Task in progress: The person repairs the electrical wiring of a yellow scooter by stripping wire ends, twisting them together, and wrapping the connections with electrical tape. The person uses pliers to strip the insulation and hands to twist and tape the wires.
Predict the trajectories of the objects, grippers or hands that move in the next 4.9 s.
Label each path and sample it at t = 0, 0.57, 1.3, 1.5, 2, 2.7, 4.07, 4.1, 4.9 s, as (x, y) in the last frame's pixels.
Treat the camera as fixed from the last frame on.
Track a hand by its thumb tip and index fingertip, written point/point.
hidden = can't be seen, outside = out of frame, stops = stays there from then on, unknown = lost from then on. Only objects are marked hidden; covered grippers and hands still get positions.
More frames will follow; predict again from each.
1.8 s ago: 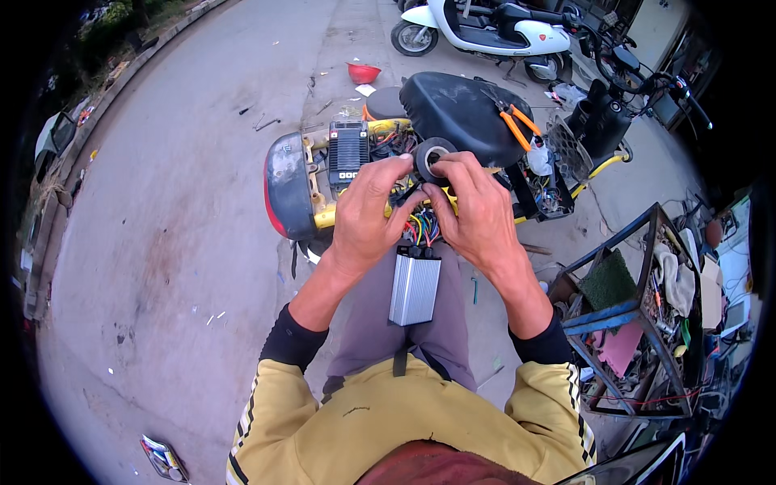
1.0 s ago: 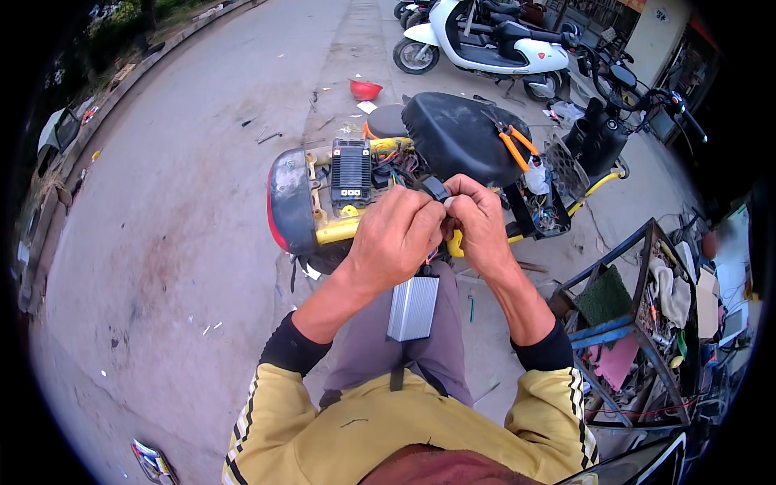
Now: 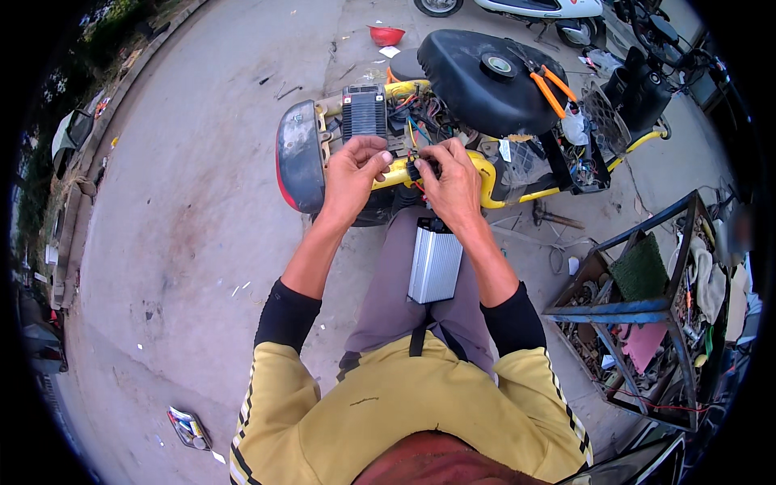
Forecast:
bundle of colored wires: (422, 178) (423, 174) (423, 174) (423, 174) (422, 174) (422, 166) (422, 178) (423, 178) (431, 192)
left hand: (389, 154)/(386, 146) (399, 156)/(395, 152) (400, 157)/(392, 154) (402, 158)/(393, 157) (395, 159)/(392, 165) (403, 153)/(401, 160) (411, 154)/(409, 161) (412, 154)/(412, 160) (422, 154)/(427, 156)
right hand: (419, 164)/(424, 155) (413, 169)/(420, 163) (409, 170)/(414, 165) (407, 172)/(413, 166) (407, 170)/(413, 165) (409, 176)/(412, 164) (423, 161)/(423, 160) (423, 161)/(423, 160) (433, 153)/(436, 153)

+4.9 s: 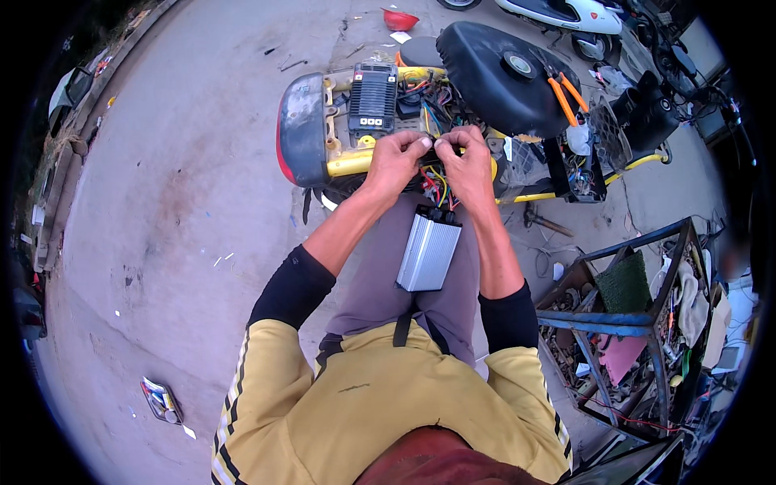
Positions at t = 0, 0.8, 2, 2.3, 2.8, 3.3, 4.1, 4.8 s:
bundle of colored wires: (434, 179) (434, 179) (427, 174) (427, 173) (422, 167) (430, 181) (426, 177) (427, 175)
left hand: (427, 141)/(432, 144) (421, 148)/(424, 141) (415, 150)/(415, 142) (410, 153)/(409, 144) (413, 155)/(413, 148) (403, 153)/(409, 141) (414, 152)/(413, 144) (415, 154)/(414, 148)
right hand: (439, 142)/(442, 142) (440, 153)/(443, 142) (430, 154)/(435, 132) (429, 153)/(432, 132) (428, 154)/(427, 150) (428, 150)/(429, 147) (430, 158)/(429, 149) (427, 163)/(431, 146)

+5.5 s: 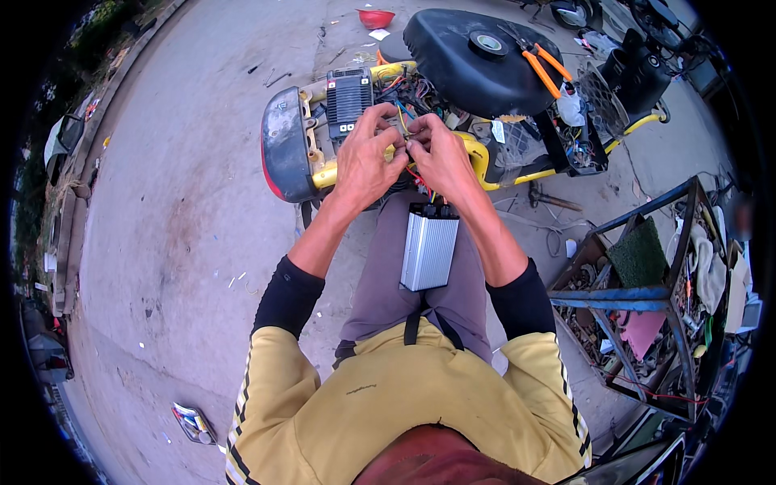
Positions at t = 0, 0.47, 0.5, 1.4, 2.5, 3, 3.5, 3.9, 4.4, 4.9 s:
bundle of colored wires: (416, 173) (426, 181) stops
left hand: (400, 153)/(395, 147) (387, 146)/(385, 140) (387, 146)/(385, 141) (404, 158)/(409, 156) (420, 160)/(419, 150) (418, 157)/(416, 154) (401, 170)/(404, 164) (399, 162)/(408, 160) (403, 169)/(406, 168) (398, 160)/(397, 159)
right hand: (412, 143)/(414, 131) (418, 140)/(417, 128) (418, 141)/(416, 128) (426, 147)/(421, 148) (436, 140)/(429, 146) (434, 142)/(429, 147) (429, 146)/(423, 154) (418, 150)/(418, 156) (411, 157)/(416, 157) (417, 165)/(418, 164)

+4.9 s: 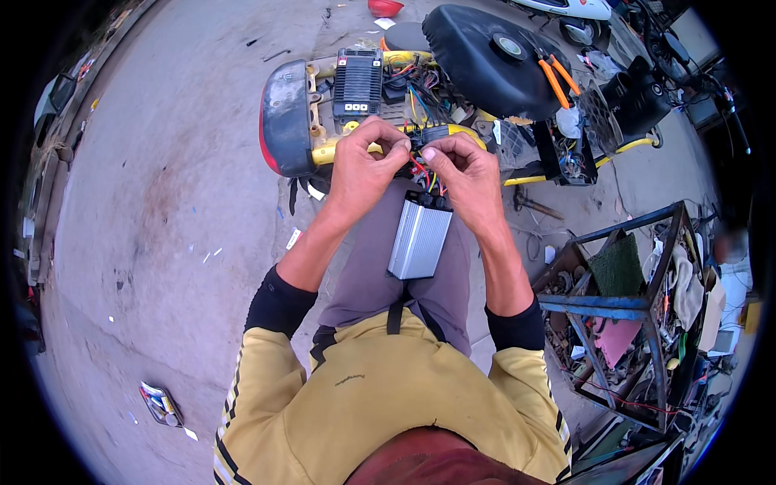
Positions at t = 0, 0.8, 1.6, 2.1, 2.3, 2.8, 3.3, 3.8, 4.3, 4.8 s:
left hand: (405, 146)/(404, 145) (410, 155)/(411, 152) (406, 151)/(410, 153) (411, 156)/(408, 159) (411, 163)/(410, 168) (424, 170)/(421, 162) (416, 168)/(417, 167) (423, 172)/(423, 168) (429, 178)/(428, 167) (347, 211)/(347, 209)
right hand: (424, 153)/(424, 152) (424, 146)/(418, 150) (417, 162)/(417, 162) (418, 160)/(421, 160) (433, 152)/(426, 157) (438, 150)/(431, 154) (437, 152)/(432, 158) (434, 156)/(428, 164) (445, 164)/(439, 169) (476, 242)/(470, 239)

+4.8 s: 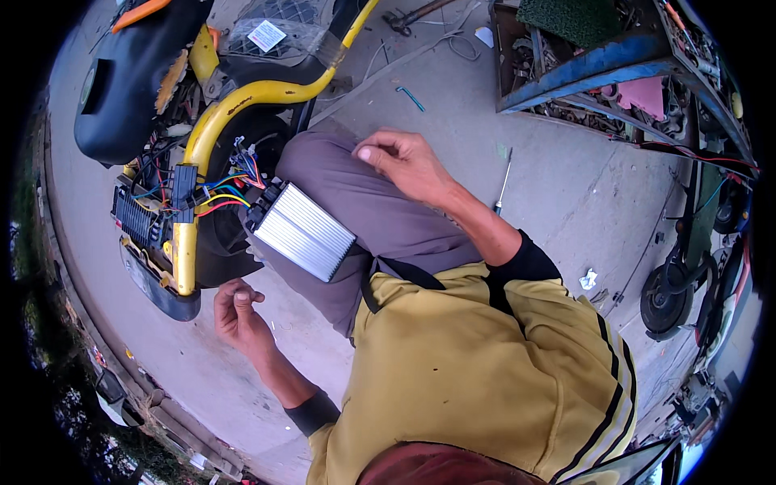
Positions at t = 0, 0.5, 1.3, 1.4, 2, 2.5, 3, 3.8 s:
black electrical tape roll: (93, 85) (93, 85) (93, 85) (93, 85) (111, 212) (184, 223) (224, 224) (223, 227)
bundle of colored wires: (230, 188) (230, 188) (230, 188) (230, 188) (230, 188) (250, 196) (233, 181) (229, 194)
left hand: (239, 289)/(239, 285) (251, 293)/(251, 294) (263, 295)/(255, 289) (257, 298)/(248, 291) (136, 263)/(115, 268) (212, 240)/(193, 244) (243, 237)/(226, 239) (227, 259)/(214, 260)
right hand: (360, 152)/(356, 151) (425, 176)/(422, 181) (166, 33)/(131, 27) (127, 55)/(94, 72) (143, 214)/(121, 197) (229, 224)/(197, 218) (260, 225)/(230, 220) (259, 229)/(225, 233)

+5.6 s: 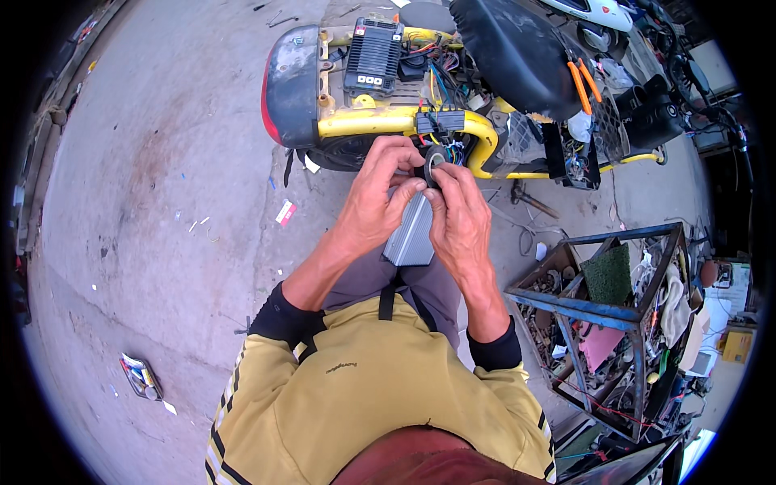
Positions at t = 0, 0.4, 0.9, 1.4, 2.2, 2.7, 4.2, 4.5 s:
black electrical tape roll: (436, 166) (436, 162) (436, 165) (437, 161) (438, 159) (437, 157) (468, 144) (459, 137)
bundle of colored wires: (434, 148) (434, 145) (433, 145) (426, 146) (422, 148) (419, 167) (476, 183) (468, 180)
left hand: (418, 183)/(417, 164) (418, 183)/(417, 163) (418, 184)/(419, 167) (403, 169)/(405, 158) (404, 174)/(403, 158) (405, 184)/(401, 178) (462, 170)/(474, 162) (459, 154)/(459, 154)
right hand: (430, 193)/(435, 171) (431, 192)/(435, 169) (433, 193)/(437, 171) (434, 191)/(437, 167) (433, 189)/(437, 166) (430, 182)/(441, 164) (479, 159)/(474, 165) (473, 144)/(467, 156)

